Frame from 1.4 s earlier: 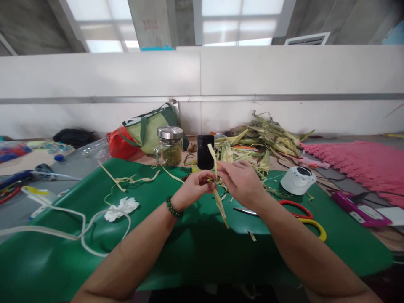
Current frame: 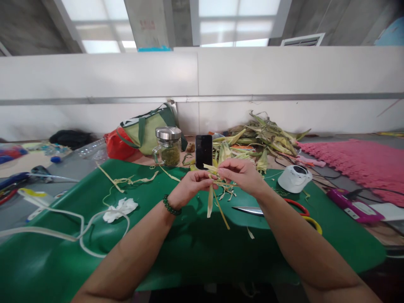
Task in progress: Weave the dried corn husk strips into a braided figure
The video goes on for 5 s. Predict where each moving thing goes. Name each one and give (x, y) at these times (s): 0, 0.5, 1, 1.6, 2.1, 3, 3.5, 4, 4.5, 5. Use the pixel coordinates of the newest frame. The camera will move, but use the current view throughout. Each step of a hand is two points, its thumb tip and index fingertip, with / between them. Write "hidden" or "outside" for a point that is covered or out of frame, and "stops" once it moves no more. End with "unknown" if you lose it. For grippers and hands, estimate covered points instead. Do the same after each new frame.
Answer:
right hand: (217, 171)/(217, 175) (221, 173)/(222, 177) (219, 178)/(220, 183) (220, 173)/(217, 174) (219, 176)/(218, 179) (220, 177)/(225, 183) (218, 178)/(224, 184) (216, 179)/(222, 185) (214, 179)/(214, 182) (213, 177)/(213, 178)

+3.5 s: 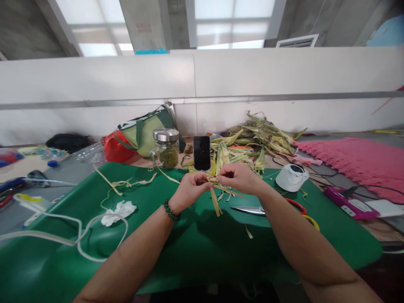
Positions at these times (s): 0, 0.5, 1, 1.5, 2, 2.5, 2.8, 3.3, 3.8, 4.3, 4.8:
pale corn husk strip braid: (212, 180) (210, 180) (209, 180) (209, 179) (207, 176) (200, 169) (202, 170) (199, 169) (198, 169) (201, 169) (208, 173)
left hand: (217, 185)/(215, 183) (216, 184)/(215, 181) (212, 186)/(216, 179) (213, 185)/(209, 180) (212, 186)/(208, 186) (204, 169)/(199, 169) (208, 170)/(201, 173) (203, 168)/(198, 169) (201, 166)/(195, 168) (201, 166)/(195, 168) (209, 172)/(199, 173)
right hand: (216, 179)/(222, 185) (214, 180)/(220, 185) (212, 180)/(212, 183) (211, 178)/(211, 179) (210, 182)/(204, 181) (203, 191)/(202, 194) (196, 186)/(198, 193) (192, 186)/(196, 194) (193, 190)/(197, 196) (208, 179)/(215, 180) (212, 169)/(212, 175)

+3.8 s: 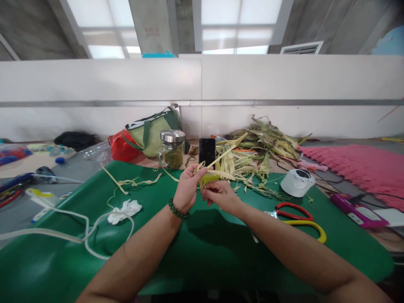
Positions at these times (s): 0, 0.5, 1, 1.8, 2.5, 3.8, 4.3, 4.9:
pale corn husk strip braid: (206, 170) (208, 171) (216, 174) stops
left hand: (209, 168)/(202, 170) (209, 167)/(202, 170) (217, 174)/(207, 174) (217, 177)/(209, 175) (218, 179)/(209, 177) (218, 179)/(211, 177) stops
right hand: (199, 191)/(203, 197) (216, 180)/(222, 182) (219, 171)/(218, 177) (220, 189)/(211, 192) (214, 188)/(212, 189) (217, 172)/(221, 178) (218, 173)/(223, 180) (218, 173)/(224, 180)

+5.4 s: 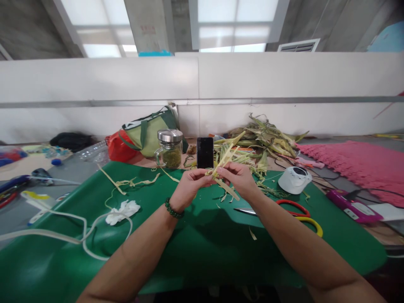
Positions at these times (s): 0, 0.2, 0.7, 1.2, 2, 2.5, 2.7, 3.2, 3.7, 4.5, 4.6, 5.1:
pale corn husk strip braid: (214, 174) (214, 174) (215, 174) (214, 174) (208, 172) (213, 178) (211, 177) (210, 175) (211, 172) (212, 173) (210, 173) (206, 171)
left hand: (215, 177)/(214, 173) (215, 177)/(215, 174) (216, 178)/(216, 174) (217, 178)/(215, 175) (213, 174)/(210, 172) (218, 180)/(215, 178) (215, 178)/(213, 177) (214, 177)/(212, 176) (215, 175)/(213, 174) (215, 175)/(213, 174) (213, 173)/(210, 173) (209, 170)/(208, 169)
right hand: (216, 169)/(220, 176) (217, 169)/(221, 176) (217, 169)/(222, 177) (214, 173)/(220, 177) (208, 192)/(204, 194) (219, 178)/(222, 180) (220, 177)/(222, 178) (214, 184)/(211, 185) (212, 175)/(215, 182) (215, 174)/(218, 178) (214, 178)/(214, 180) (207, 189)/(206, 187)

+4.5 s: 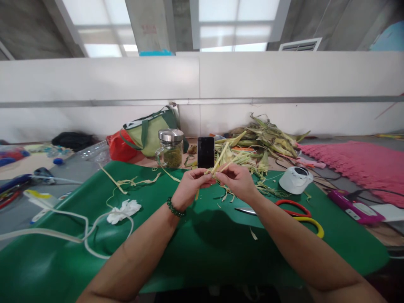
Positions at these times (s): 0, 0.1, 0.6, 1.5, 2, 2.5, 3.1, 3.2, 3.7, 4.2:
pale corn husk strip braid: (213, 173) (211, 172) (207, 171) (211, 176) (214, 182) (211, 179) stops
left hand: (216, 175)/(214, 174) (214, 173)/(211, 172) (210, 170)/(209, 169) (213, 177)/(212, 175) (217, 186)/(213, 183) (216, 183)/(213, 180) stops
right hand: (216, 173)/(219, 178) (215, 178)/(214, 180) (208, 189)/(207, 187) (228, 178)/(220, 174) (225, 179)/(221, 178) (215, 177)/(221, 180) (212, 174)/(215, 180) (212, 174)/(216, 179) (217, 180)/(216, 178) (218, 176)/(218, 182)

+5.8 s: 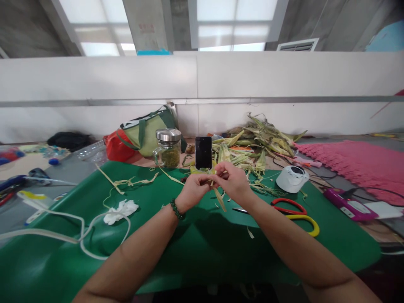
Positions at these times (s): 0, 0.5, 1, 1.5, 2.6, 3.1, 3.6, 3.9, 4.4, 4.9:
pale corn husk strip braid: (213, 181) (219, 194) (216, 197) (208, 180) (212, 181) (203, 170) (204, 170) (205, 172) (211, 175) (216, 178)
right hand: (210, 176)/(213, 174) (216, 172)/(220, 177) (214, 171)/(214, 175) (225, 169)/(227, 181) (216, 164)/(219, 173) (205, 181)/(211, 188) (202, 184)/(209, 193) (202, 185)/(208, 196) (209, 172)/(212, 177) (210, 175)/(212, 177)

